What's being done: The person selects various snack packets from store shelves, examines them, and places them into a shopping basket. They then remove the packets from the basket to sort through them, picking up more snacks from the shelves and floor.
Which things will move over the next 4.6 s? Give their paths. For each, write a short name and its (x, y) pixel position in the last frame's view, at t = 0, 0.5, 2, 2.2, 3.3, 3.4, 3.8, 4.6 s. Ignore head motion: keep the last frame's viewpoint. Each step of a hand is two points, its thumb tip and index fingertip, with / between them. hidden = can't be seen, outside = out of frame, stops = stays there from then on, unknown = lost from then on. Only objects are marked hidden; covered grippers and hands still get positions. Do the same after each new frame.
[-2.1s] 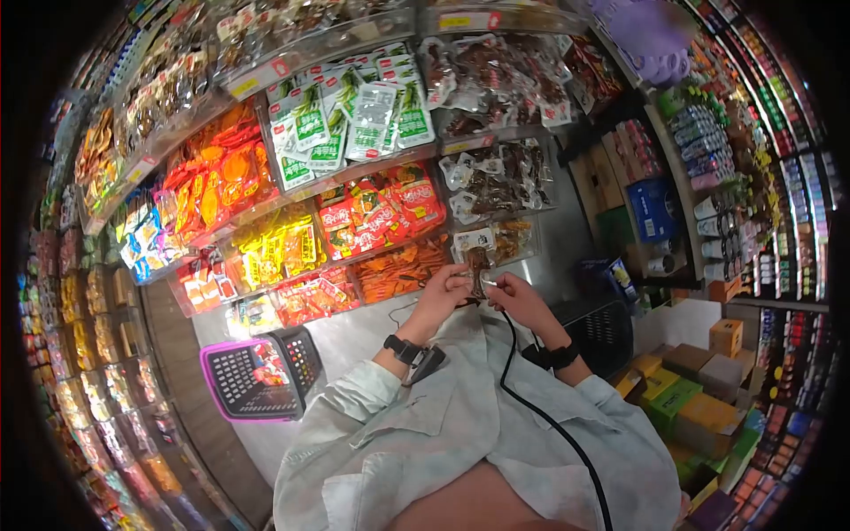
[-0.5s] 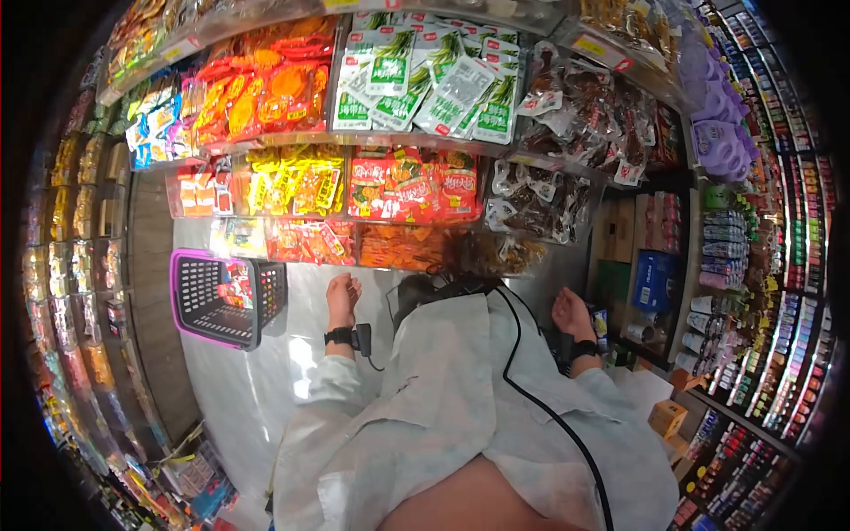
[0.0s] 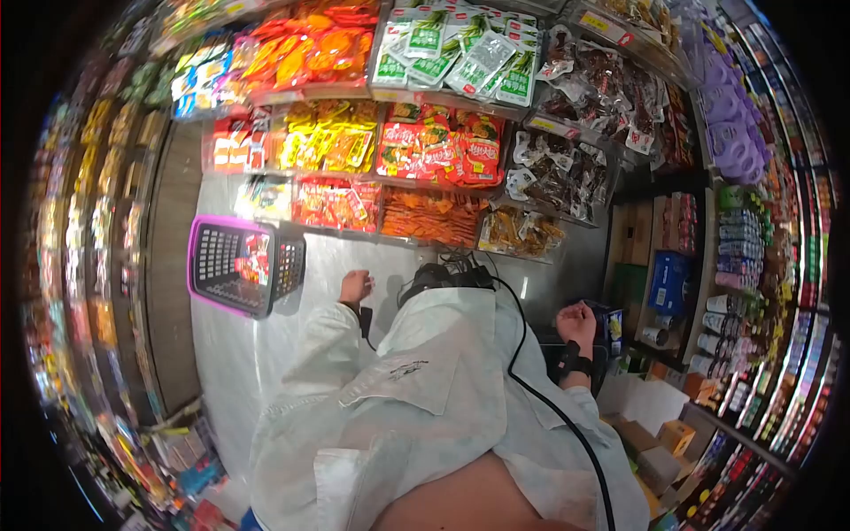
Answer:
black shopping basket with purple rim: (243, 267) (243, 267) (243, 267) (230, 264) (221, 249) stops
left hand: (365, 271)/(367, 272) (348, 393)/(346, 395) (249, 401)/(249, 400) (212, 374)/(216, 376) (248, 263)/(238, 258) (251, 268)/(246, 261) (268, 276)/(264, 267) (277, 272)/(275, 272)
right hand: (582, 304)/(581, 304) (503, 344)/(502, 351) (272, 259)/(278, 259) (242, 244)/(245, 245) (280, 255)/(278, 241) (282, 256)/(279, 239) (281, 266)/(283, 252) (272, 271)/(281, 261)

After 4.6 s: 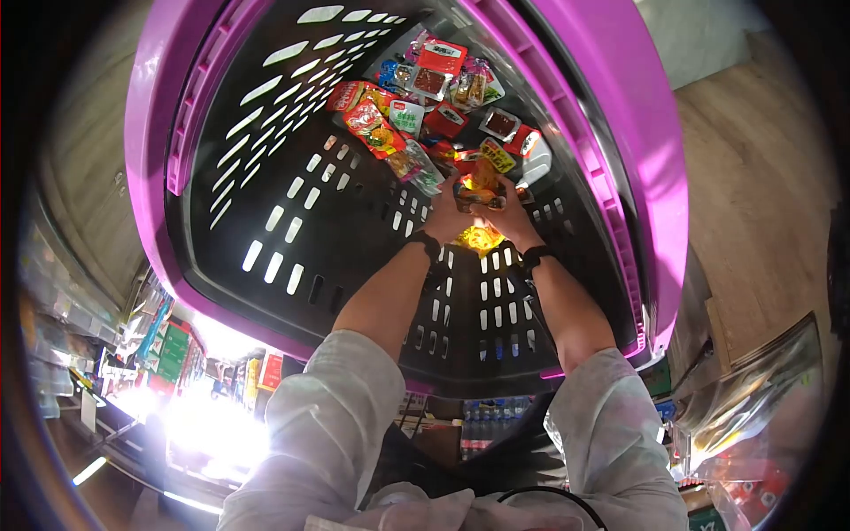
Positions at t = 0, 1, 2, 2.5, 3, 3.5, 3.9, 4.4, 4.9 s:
bunch of orange, red and white snack packets: (479, 202) (500, 430) outside outside outside outside outside outside outside
yellow lotus root snack packet: (479, 236) (484, 458) outside outside outside hidden hidden hidden hidden
blue-edged snack packet: hidden (474, 412) hidden hidden hidden hidden outside outside outside
left hand: (482, 220)/(454, 175) (488, 466)/(482, 405) unknown
right hand: (471, 211)/(494, 180) (504, 430)/(523, 385) unknown

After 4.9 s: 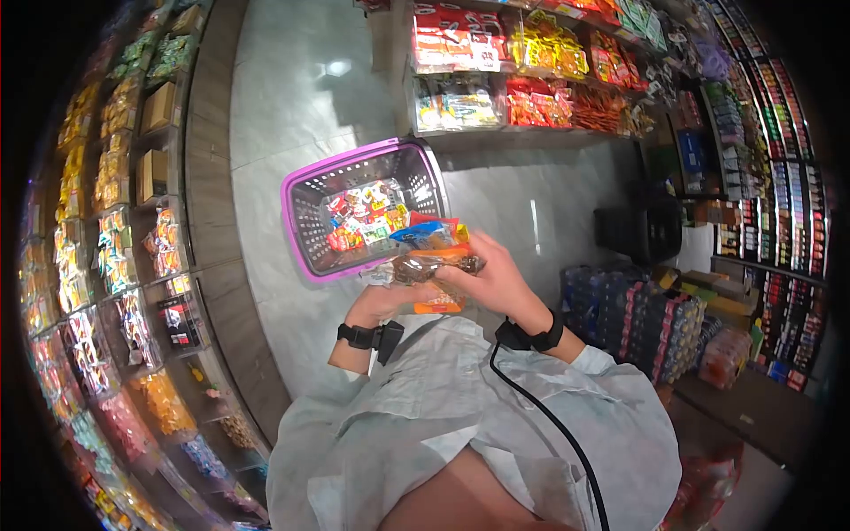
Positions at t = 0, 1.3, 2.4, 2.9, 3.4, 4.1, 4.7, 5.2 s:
bunch of orange, red and white snack packets: (436, 276) (636, 296) (675, 168) (691, 156) (696, 169) (680, 187) (666, 160) (685, 120)
clear packet of dark meat snack with white label: (425, 268) (640, 282) (686, 171) (713, 170) (712, 153) (689, 163) (687, 126) (669, 77)
blue-edged snack packet: (425, 235) (642, 263) (675, 146) (688, 132) (691, 144) (672, 164) (657, 137) (674, 101)
left hand: (434, 294)/(439, 253) (638, 301)/(637, 271) (677, 166)/(675, 157) (692, 156)/(686, 141) (700, 171)/(689, 153) (682, 190)/(672, 171) (669, 163)/(657, 145) (688, 122)/(674, 107)
right hand: (446, 273)/(447, 240) (648, 295)/(651, 288) (696, 185)/(695, 184) (716, 184)/(714, 183) (714, 173)/(719, 173) (698, 177)/(696, 177) (694, 137)/(692, 137) (673, 73)/(668, 71)

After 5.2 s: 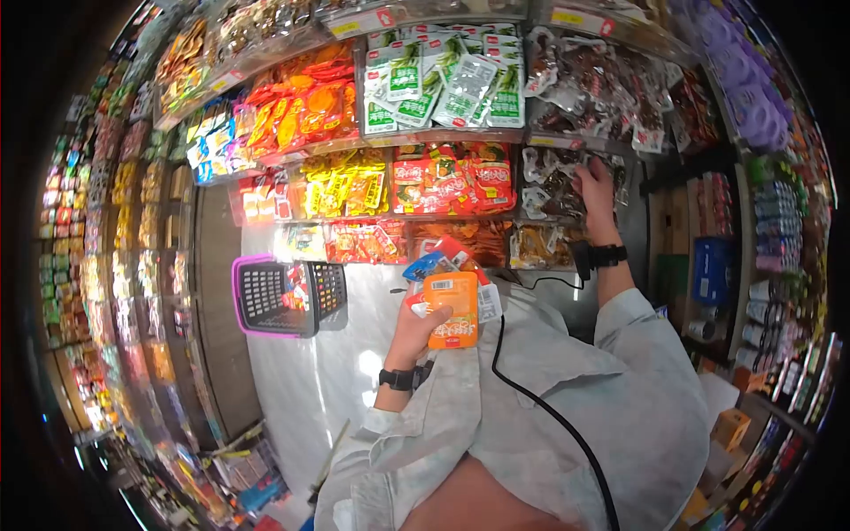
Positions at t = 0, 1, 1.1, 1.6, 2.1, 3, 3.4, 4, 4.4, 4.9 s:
bunch of orange, red and white snack packets: (452, 303) (379, 351) (367, 362) (347, 367) (341, 319) (282, 299) (260, 295) (250, 279) (210, 270) (204, 264)
blue-edged snack packet: (425, 267) (391, 303) (377, 317) (368, 315) (375, 267) (332, 244) (304, 250) (272, 202) (211, 164) (206, 171)
left hand: (448, 310)/(437, 276) (383, 350)/(385, 316) (369, 363)/(373, 331) (339, 372)/(342, 346) (333, 321)/(338, 293) (274, 301)/(284, 277) (252, 299)/(262, 279) (243, 281)/(253, 261) (205, 272)/(212, 257) (199, 265)/(207, 248)
right hand: (580, 164)/(583, 158) (381, 324)/(370, 304) (361, 340)/(355, 323) (347, 305)/(347, 305) (354, 253)/(355, 256) (319, 240)/(320, 248) (291, 250)/(291, 251) (259, 216)/(260, 200) (200, 177)/(198, 165) (193, 194)/(189, 184)

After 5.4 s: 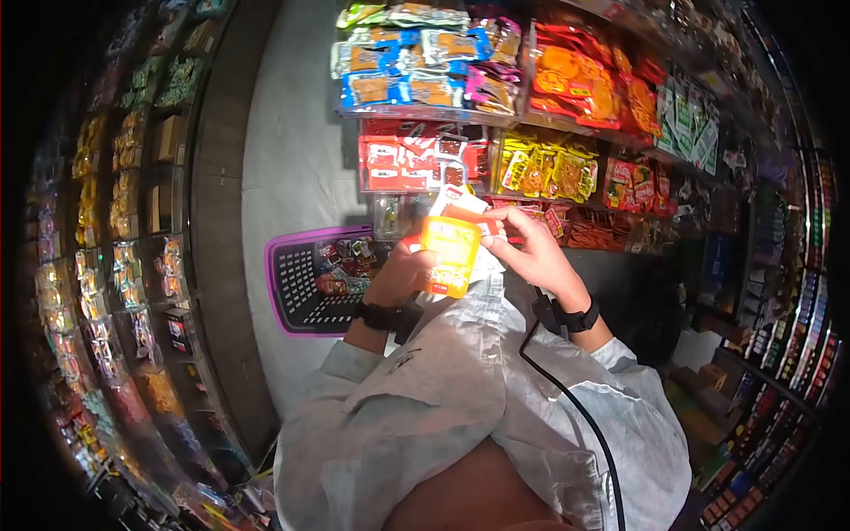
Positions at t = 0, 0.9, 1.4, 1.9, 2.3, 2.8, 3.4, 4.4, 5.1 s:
bunch of orange, red and white snack packets: (452, 250) (617, 289) (596, 305) (550, 309) (537, 302) (523, 326) (504, 352) (487, 347) (485, 338)
small red snack packet: hidden (543, 261) (559, 228) (512, 238) (512, 238) (512, 238) (512, 238) (507, 232) (500, 304)
yellow snack packet with black lettering: hidden hidden (508, 227) (457, 260) (410, 283) (435, 275) (481, 347) (494, 360) (464, 273)
left hand: (441, 254)/(451, 229) (612, 289)/(609, 259) (586, 307)/(589, 280) (545, 312)/(543, 292) (535, 307)/(524, 287) (519, 328)/(515, 308) (496, 357)/(489, 348) (479, 357)/(478, 344) (476, 347)/(473, 327)
right hand: (488, 241)/(487, 221) (655, 282)/(652, 278) (623, 289)/(619, 279) (573, 268)/(572, 273) (578, 287)/(577, 289) (595, 293)/(592, 291) (531, 267)/(532, 267) (501, 238)/(507, 231) (496, 314)/(494, 305)

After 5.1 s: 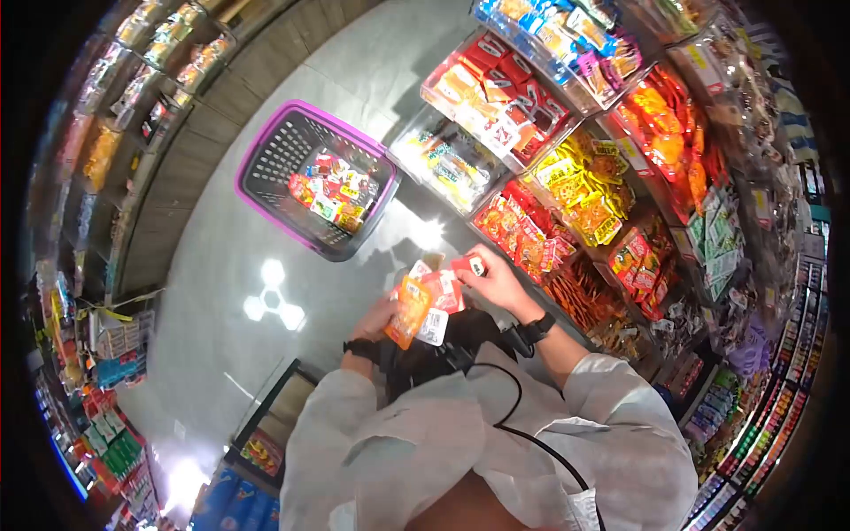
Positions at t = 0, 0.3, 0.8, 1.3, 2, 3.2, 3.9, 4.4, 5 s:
bunch of orange, red and white snack packets: (422, 304) (434, 329) (395, 346) (364, 319) (353, 300) (365, 301) (330, 266) (442, 389) (518, 413)
small red snack packet: (469, 267) (507, 286) (514, 206) hidden hidden hidden hidden hidden hidden
yellow snack packet with black lettering: (424, 265) (435, 228) (435, 228) (435, 228) (435, 228) (413, 243) (488, 340) (510, 392) (566, 370)
left hand: (408, 305)/(416, 287) (414, 330)/(420, 296) (380, 353)/(370, 328) (347, 325)/(342, 302) (343, 296)/(346, 295) (359, 298)/(362, 297) (312, 271)/(322, 255) (431, 395)/(440, 351) (514, 415)/(540, 379)
right hand: (459, 275)/(462, 264) (496, 289)/(499, 280) (513, 214)/(511, 201) (513, 195)/(509, 190) (440, 247)/(442, 249) (412, 247)/(413, 244) (482, 353)/(490, 334) (518, 409)/(517, 389) (563, 389)/(564, 371)

